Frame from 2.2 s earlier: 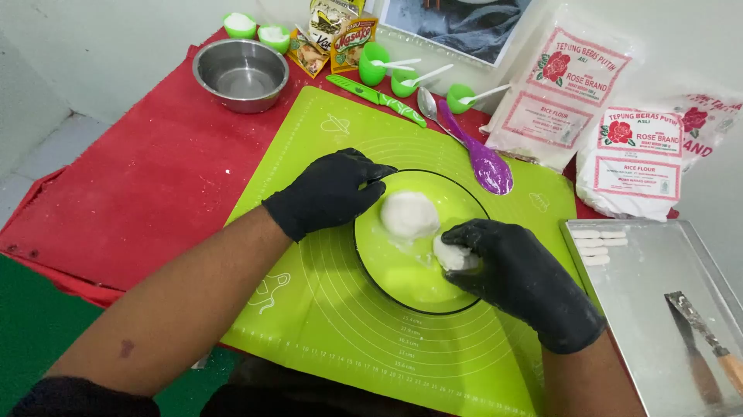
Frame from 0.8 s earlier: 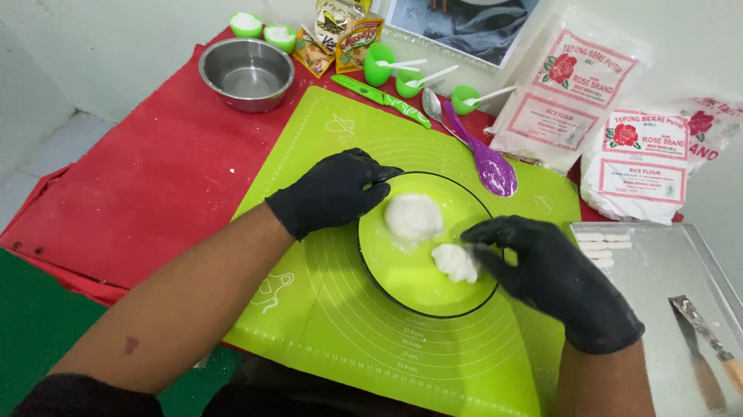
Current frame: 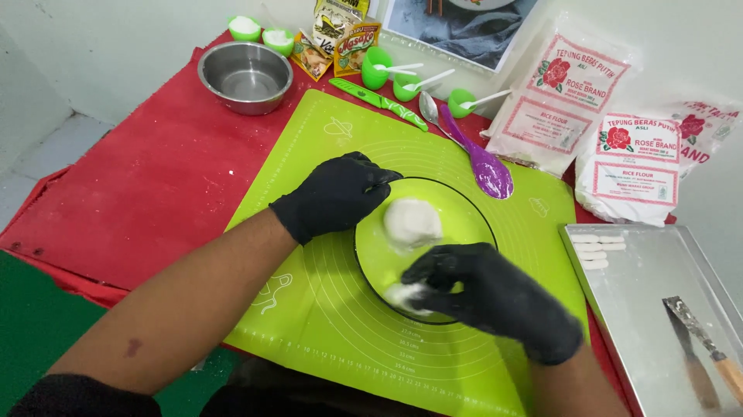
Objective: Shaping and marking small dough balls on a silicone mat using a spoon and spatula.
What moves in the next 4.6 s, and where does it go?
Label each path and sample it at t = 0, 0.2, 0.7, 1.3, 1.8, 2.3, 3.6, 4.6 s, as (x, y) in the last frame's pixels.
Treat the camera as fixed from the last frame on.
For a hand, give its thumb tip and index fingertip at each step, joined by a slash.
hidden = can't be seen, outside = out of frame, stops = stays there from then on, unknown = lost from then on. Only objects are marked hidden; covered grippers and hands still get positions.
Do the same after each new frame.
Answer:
small white dough ball: (410, 297) (396, 285) (377, 255) (377, 262) (393, 282) (377, 263) (465, 228) (457, 246)
right hand: (408, 303)/(408, 285) (392, 277)/(389, 259) (376, 261)/(378, 237) (376, 285)/(365, 247) (402, 311)/(375, 261) (378, 282)/(362, 246) (462, 197)/(452, 200) (453, 262)/(452, 232)

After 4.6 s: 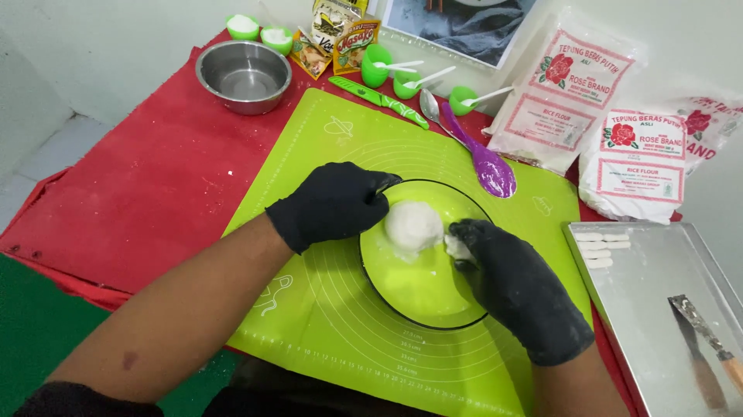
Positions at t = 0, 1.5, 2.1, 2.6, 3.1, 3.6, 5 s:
small white dough ball: (459, 246) (420, 286) (471, 225) (486, 218) (502, 211) (505, 247) (514, 202)
right hand: (455, 262)/(454, 232) (416, 302)/(403, 271) (454, 199)/(443, 189) (500, 190)/(495, 233) (518, 184)/(489, 168) (512, 190)/(509, 232) (534, 183)/(513, 156)

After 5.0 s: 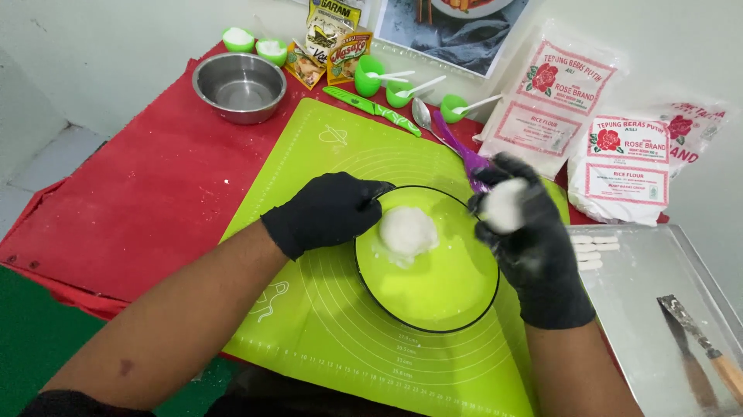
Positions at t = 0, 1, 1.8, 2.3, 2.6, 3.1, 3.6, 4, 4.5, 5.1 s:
small white dough ball: (504, 206) (449, 290) stops
stainless steel bowl: (239, 88) (239, 88) (239, 88) (239, 88) (239, 88) (237, 81) (234, 83) (231, 75) (256, 85) (369, 73)
white plastic spoon: (387, 78) (387, 78) (387, 78) (387, 78) (387, 78) (387, 78) (380, 74) (383, 71) (404, 56) (506, 116)
left hand: (380, 204)/(390, 185) (384, 203)/(392, 185) (263, 68)/(261, 45) (162, 41)/(145, 5) (157, 48)/(166, 71) (204, 73)/(195, 80) (204, 75)/(196, 82) (193, 75)/(195, 89) (212, 76)/(212, 96) (328, 58)/(316, 88)
right hand: (521, 187)/(502, 161) (450, 258)/(454, 251) (449, 237)/(454, 241) (555, 170)/(534, 166) (609, 146)/(578, 124) (444, 121)/(447, 114) (399, 88)/(403, 74) (400, 71)/(404, 69) (426, 82)/(423, 81) (521, 183)/(542, 138)

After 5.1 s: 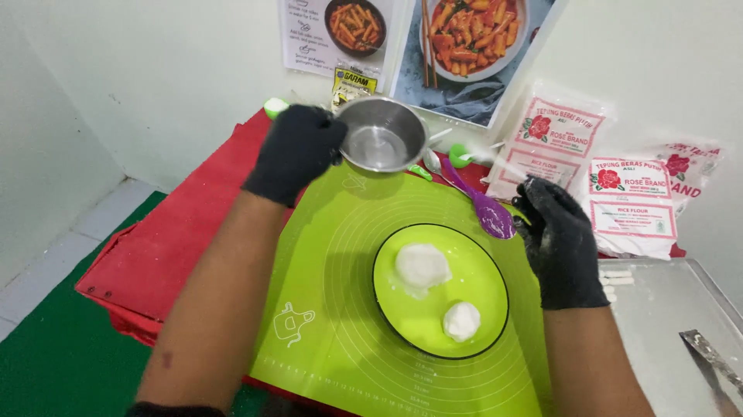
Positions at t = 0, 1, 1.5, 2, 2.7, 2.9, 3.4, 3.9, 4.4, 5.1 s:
stainless steel bowl: (380, 136) (437, 220) (436, 220) (437, 218) (435, 219) (434, 219) (434, 220) (430, 210) (427, 199) (427, 199)
white plastic spoon: (499, 163) (462, 213) (461, 234) (457, 224) (455, 229) (456, 230) (455, 234) (471, 240) (478, 281) (477, 284)
left hand: (348, 124)/(338, 147) (409, 194)/(389, 212) (408, 191)/(390, 211) (409, 191)/(392, 211) (407, 190)/(389, 212) (406, 193)/(389, 213) (406, 193)/(391, 211) (402, 185)/(385, 206) (391, 175)/(378, 202) (393, 174)/(380, 203)
right hand: (519, 221)/(534, 181) (486, 215)/(493, 211) (490, 216)/(496, 210) (494, 214)/(503, 209) (495, 208)/(499, 207) (493, 210)/(497, 210) (492, 212)/(497, 212) (500, 216)/(500, 218) (484, 245)/(484, 240) (480, 249)/(481, 243)

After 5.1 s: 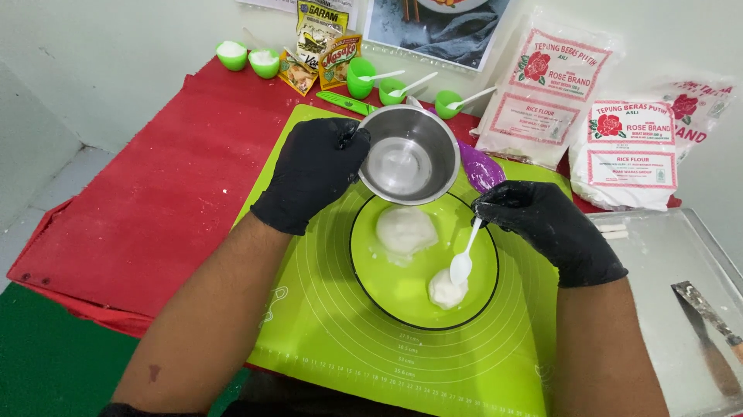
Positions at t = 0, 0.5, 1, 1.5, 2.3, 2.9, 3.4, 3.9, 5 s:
stainless steel bowl: (407, 155) (407, 156) (405, 155) (404, 155) (400, 149) (386, 139) (364, 124) (316, 101) (230, 100)
white plastic spoon: (467, 251) (466, 251) (466, 250) (469, 248) (452, 220) (434, 204) (450, 202) (461, 185) (458, 175)
left hand: (368, 127)/(355, 163) (367, 129)/(354, 160) (362, 133)/(352, 161) (361, 131)/(350, 163) (362, 124)/(353, 151) (346, 116)/(341, 145) (321, 108)/(318, 130) (267, 92)/(271, 120) (190, 100)/(197, 120)
right hand: (471, 210)/(471, 203) (472, 209)/(472, 202) (481, 212)/(476, 205) (483, 209)/(480, 206) (476, 189)/(482, 185) (467, 183)/(478, 175) (482, 175)/(493, 165) (495, 165)/(507, 156) (503, 161)/(511, 152)

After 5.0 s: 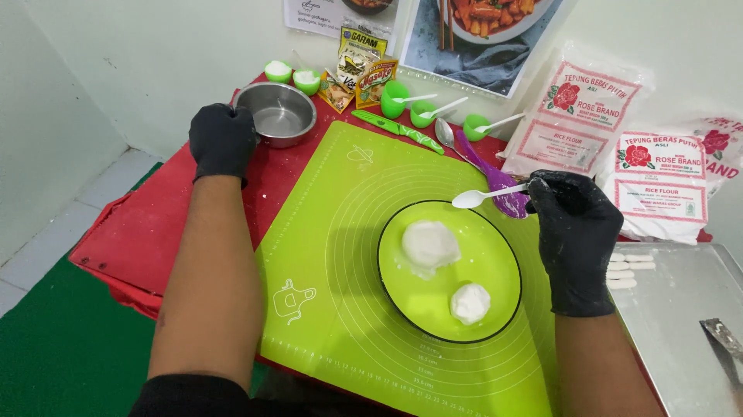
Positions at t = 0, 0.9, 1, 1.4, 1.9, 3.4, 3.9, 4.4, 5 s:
white plastic spoon: (486, 195) (483, 189) (497, 176) (501, 158) (369, 76) (412, 102) stops
metal spatula with wooden handle: (726, 339) (726, 339) (726, 339) (726, 339) (726, 339) outside outside (505, 198) (484, 195)
left hand: (240, 112)/(243, 130) (214, 89)/(197, 84) (202, 88)/(184, 81) (208, 98)/(197, 92) (203, 89)/(191, 82) (286, 75)/(297, 69) (429, 172)/(436, 158) (416, 195)/(426, 194) (416, 198)/(427, 195)
right hand: (531, 184)/(539, 176) (534, 183)/(539, 176) (546, 172)/(544, 175) (542, 161)/(532, 163) (399, 78)/(404, 77) outside (709, 287)/(736, 257) (513, 185)/(528, 181) (491, 183)/(504, 180)

